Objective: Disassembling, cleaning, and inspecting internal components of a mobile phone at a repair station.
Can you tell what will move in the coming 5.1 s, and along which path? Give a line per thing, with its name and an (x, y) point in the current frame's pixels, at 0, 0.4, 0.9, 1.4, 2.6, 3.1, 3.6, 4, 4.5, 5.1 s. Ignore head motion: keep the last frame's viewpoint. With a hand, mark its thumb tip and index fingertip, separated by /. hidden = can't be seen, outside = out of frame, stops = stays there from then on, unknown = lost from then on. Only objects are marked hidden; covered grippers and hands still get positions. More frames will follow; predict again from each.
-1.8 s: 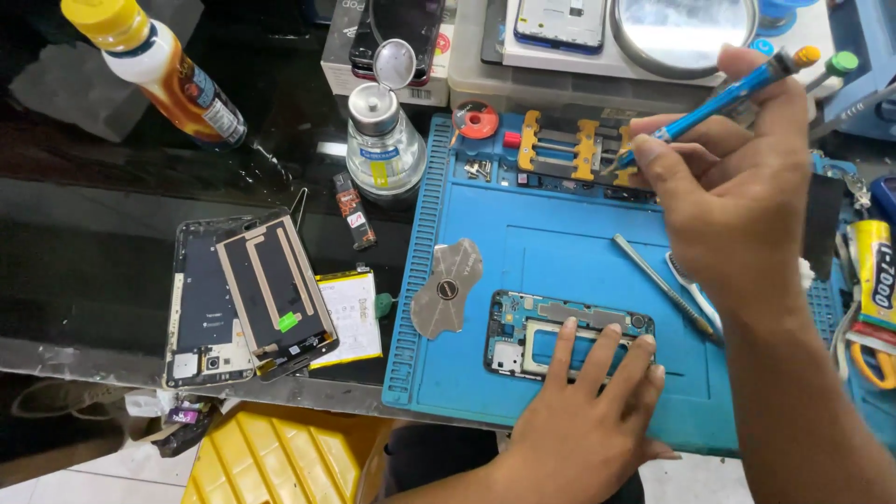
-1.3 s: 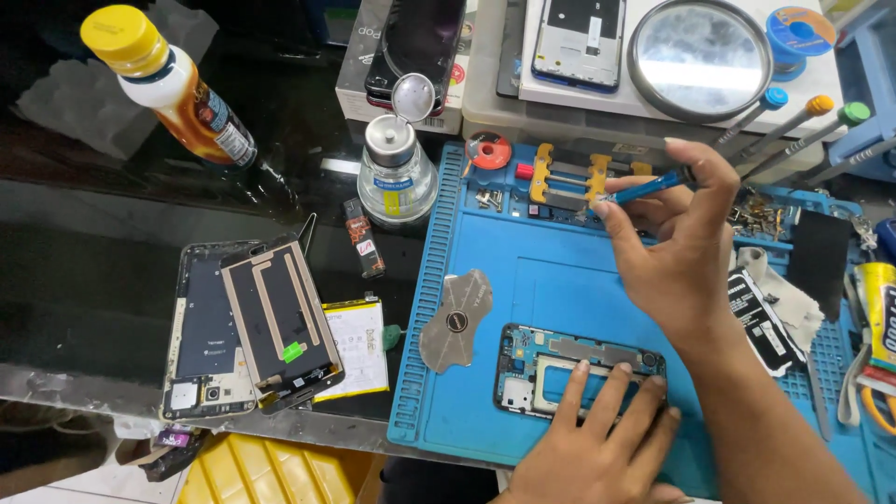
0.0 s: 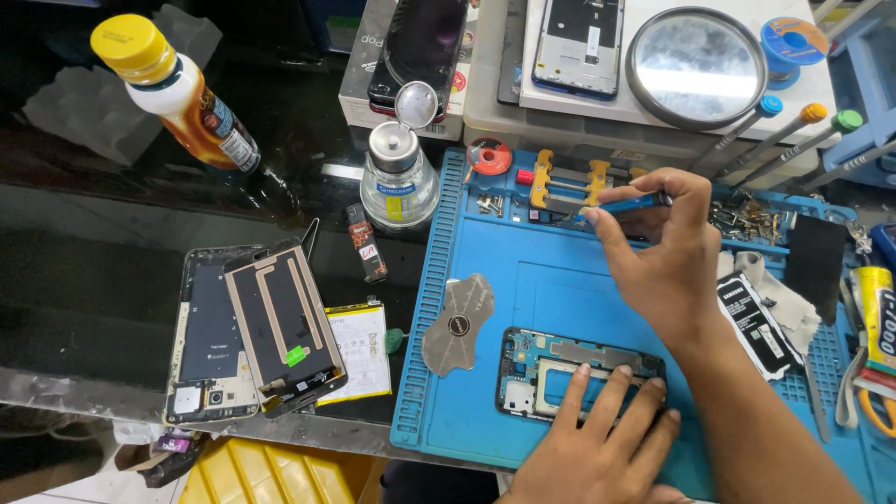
blue precision screwdriver: (623, 206) (613, 253) (617, 253) (609, 254) (644, 291) (662, 253) (660, 223) (627, 234) (616, 258) (587, 285)
left hand: (690, 495)/(673, 416) (689, 499)/(674, 416) (689, 501)/(674, 419) (688, 499)/(674, 416) (579, 285)/(565, 287) (571, 253)/(584, 242) (579, 254)/(595, 245) (563, 227)/(568, 225) (556, 217)/(560, 215) (541, 208)/(554, 203)
right hand: (591, 213)/(645, 194) (611, 263)/(620, 249) (613, 262)/(619, 245) (612, 263)/(615, 245) (667, 307)/(659, 286) (688, 264)/(678, 239) (662, 221)/(704, 145) (624, 238)/(652, 169) (618, 244)/(639, 181) (591, 258)/(597, 214)

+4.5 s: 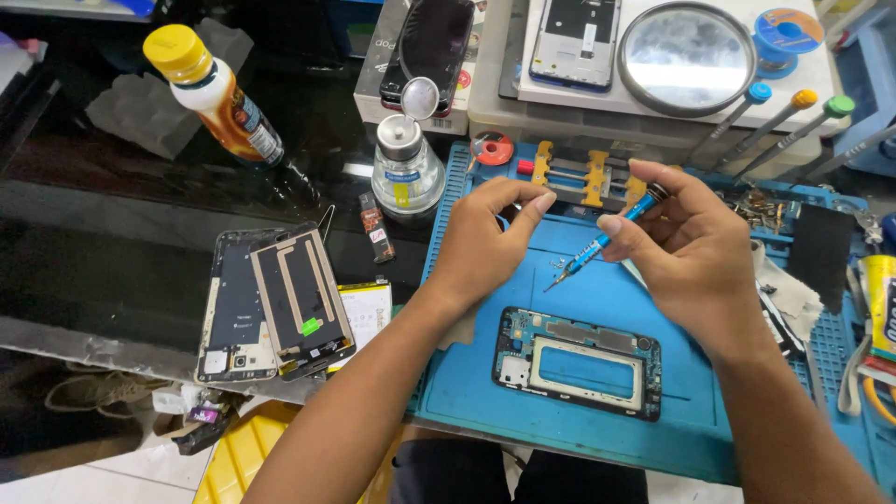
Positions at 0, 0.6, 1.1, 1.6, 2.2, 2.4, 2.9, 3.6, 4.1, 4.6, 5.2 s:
blue precision screwdriver: (605, 239) (579, 267) (584, 254) (566, 266) (554, 273) (554, 273) (549, 277) (517, 317) (519, 310) stops
left hand: (548, 201)/(554, 201) (525, 187)/(538, 182) (563, 400)/(528, 339) (570, 411)/(528, 343) (568, 407)/(528, 344) stops
right hand: (605, 225)/(626, 167) (582, 240)/(591, 200) (573, 265)/(600, 191) (548, 284)/(573, 201) (537, 293)/(560, 209) (536, 291)/(557, 207) (532, 300)/(554, 214) (504, 337)/(504, 295) (516, 340)/(501, 279) (506, 333)/(523, 271) (519, 336)/(506, 269)

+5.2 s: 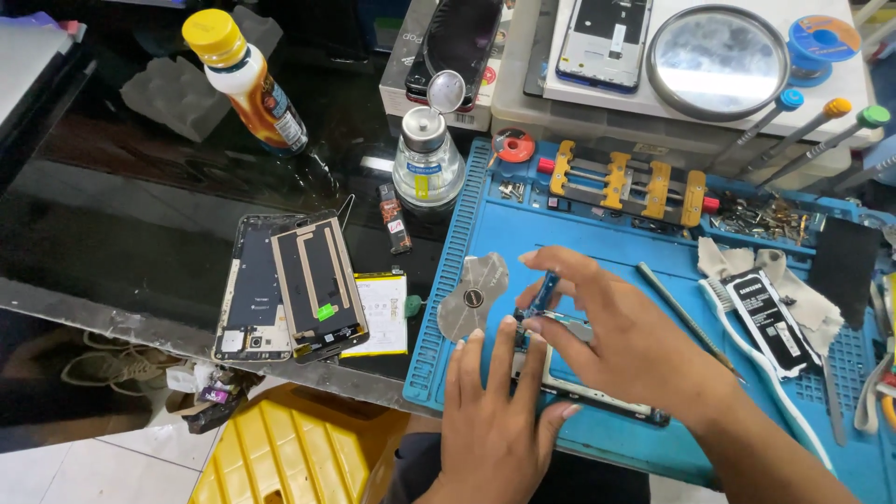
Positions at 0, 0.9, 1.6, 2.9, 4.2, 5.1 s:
blue precision screwdriver: (539, 300) (554, 288) (621, 228) (784, 372) (757, 365) (755, 365)
left hand: (575, 402)/(538, 338) (575, 404)/(540, 339) (576, 405)/(542, 339) (573, 405)/(542, 339) (572, 405)/(542, 339) (693, 461)/(664, 365)
right hand: (532, 330)/(524, 261) (539, 320)/(545, 241) (601, 241)/(642, 165) (734, 370)/(863, 350) (714, 372)/(824, 347) (713, 376)/(821, 347)

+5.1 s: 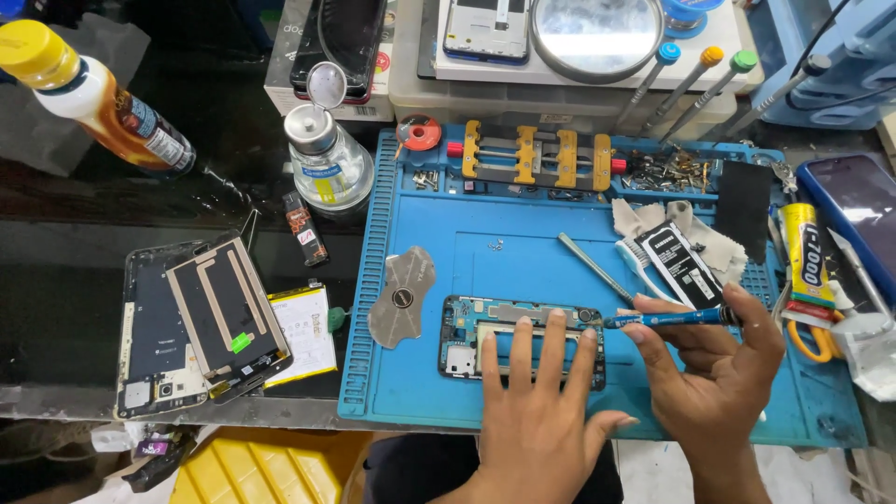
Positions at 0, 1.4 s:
left hand: (630, 420)/(592, 333) (623, 418)/(574, 328)

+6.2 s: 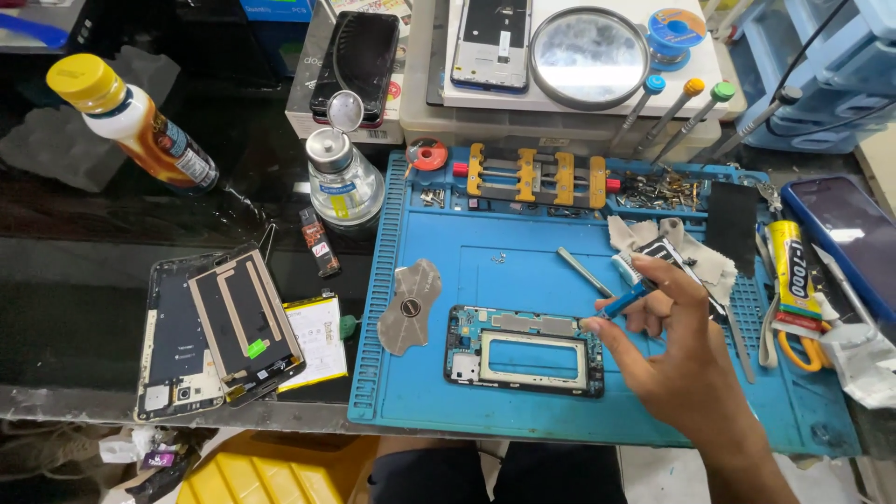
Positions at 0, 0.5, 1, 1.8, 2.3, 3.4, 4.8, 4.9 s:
blue precision screwdriver: (624, 301) (625, 301) (654, 266) (635, 298) (635, 298) (635, 298) hidden hidden
opened phone frame with blue circuit board: (525, 350) (525, 350) (525, 350) (529, 363) (540, 352) (527, 343) (550, 296) (553, 294)
black Samsung phone battery: (672, 266) (672, 266) (672, 266) (672, 266) (672, 266) (674, 286) (629, 274) (598, 271)
right hand: (596, 335)/(634, 261) (596, 332)/(640, 263) (638, 313)/(673, 223) (611, 337)/(606, 287) (578, 344)/(568, 320) (688, 296)/(698, 276) (671, 286)/(646, 250) (644, 309)/(621, 263)

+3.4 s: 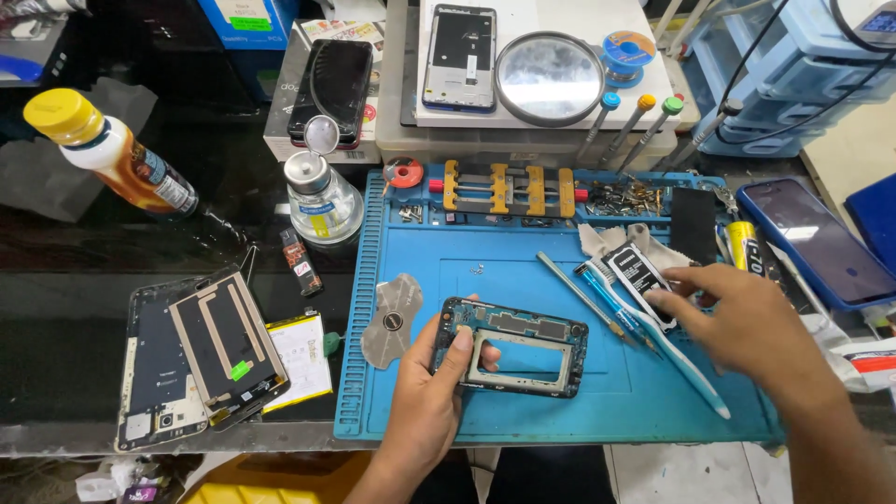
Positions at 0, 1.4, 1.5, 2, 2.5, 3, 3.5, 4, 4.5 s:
opened phone frame with blue circuit board: (510, 347) (530, 300) (532, 299) (527, 281) (527, 279) (526, 281) (518, 267) (526, 265) (530, 266)
black Samsung phone battery: (644, 286) (601, 275) (571, 273) (514, 291) (514, 289) (514, 289) (508, 280) (517, 273) (523, 274)
left hand: (463, 330)/(480, 311) (478, 229)/(511, 224) (476, 228)/(509, 222) (467, 220)/(499, 215) (465, 222)/(499, 217) (478, 229)/(506, 227) (498, 251)/(494, 232) (491, 244)/(488, 219) (495, 250)/(493, 220)
right hand: (659, 295)/(668, 276) (641, 285)/(617, 253) (617, 308)/(594, 266) (543, 336)/(543, 290) (539, 334)/(534, 289) (534, 333)/(518, 288) (531, 321)/(518, 273) (579, 293)/(582, 236) (577, 296)/(589, 253)

